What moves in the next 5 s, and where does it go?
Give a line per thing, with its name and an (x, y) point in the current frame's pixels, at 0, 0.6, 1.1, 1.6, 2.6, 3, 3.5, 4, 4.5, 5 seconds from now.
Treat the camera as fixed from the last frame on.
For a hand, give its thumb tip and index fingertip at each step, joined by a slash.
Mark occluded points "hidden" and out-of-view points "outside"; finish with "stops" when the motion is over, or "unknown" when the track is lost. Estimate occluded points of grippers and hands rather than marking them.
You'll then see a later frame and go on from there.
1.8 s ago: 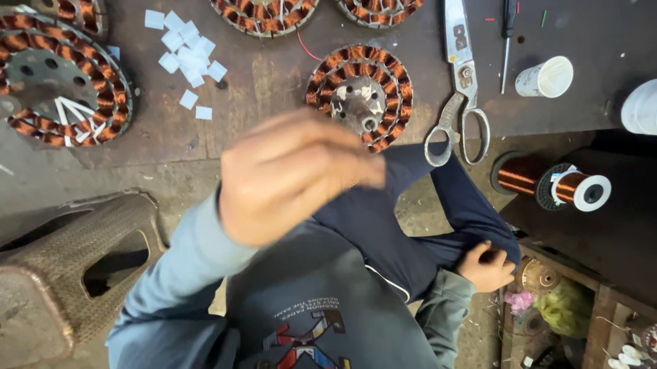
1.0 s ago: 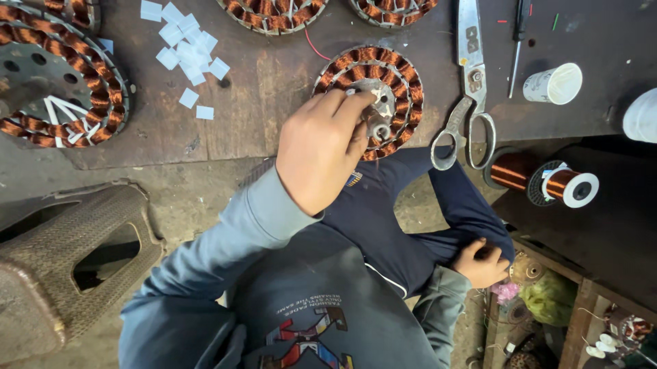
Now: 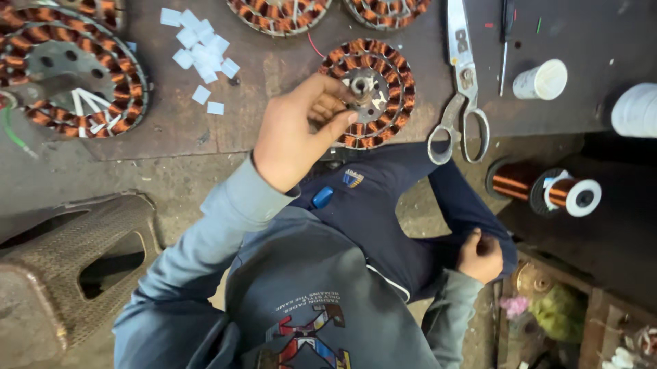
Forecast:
large metal scissors: (466, 78) (466, 78) (466, 78) (466, 78) (466, 78) (466, 78) (466, 78) (487, 105) (468, 102) (489, 179)
left hand: (353, 117)/(345, 96) (351, 103)/(347, 77) (360, 125)/(355, 102) (348, 149)/(344, 130) (452, 226)/(483, 212) (380, 154)/(394, 132) (388, 136)/(396, 122) (450, 102)/(454, 79) (497, 80)/(503, 66) (501, 35)/(515, 35)
right hand: (478, 223)/(483, 234) (347, 93)/(358, 51) (351, 130)/(359, 95) (372, 140)/(382, 114) (428, 193)/(424, 176) (483, 214)/(470, 194) (509, 222)/(549, 165) (465, 191)/(500, 171) (447, 170)/(477, 145) (449, 243)/(440, 231)

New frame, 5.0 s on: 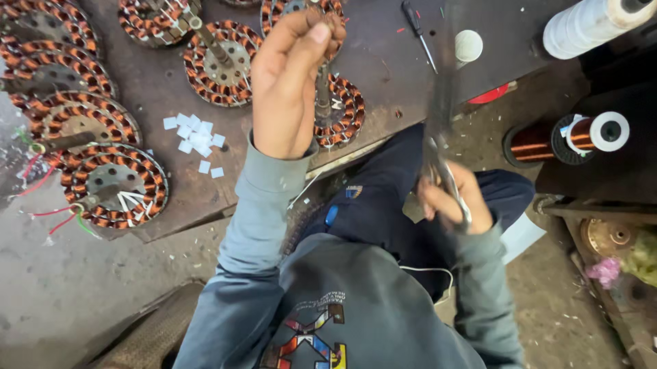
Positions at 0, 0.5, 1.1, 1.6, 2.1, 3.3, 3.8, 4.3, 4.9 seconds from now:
large metal scissors: (437, 128) (403, 203) (406, 200) (444, 170) (445, 140) (466, 120) (476, 136) (481, 157) (460, 191)
left hand: (316, 31)/(328, 26) (297, 27)/(304, 30) (287, 38)/(289, 44) unknown
right hand: (422, 191)/(424, 190) (415, 231)/(393, 236) (399, 238)/(420, 229) (430, 222)/(466, 204) (430, 205)/(484, 179) (454, 189)/(510, 164) (464, 195)/(504, 182) (464, 209)/(479, 210) (454, 223)/(450, 226)

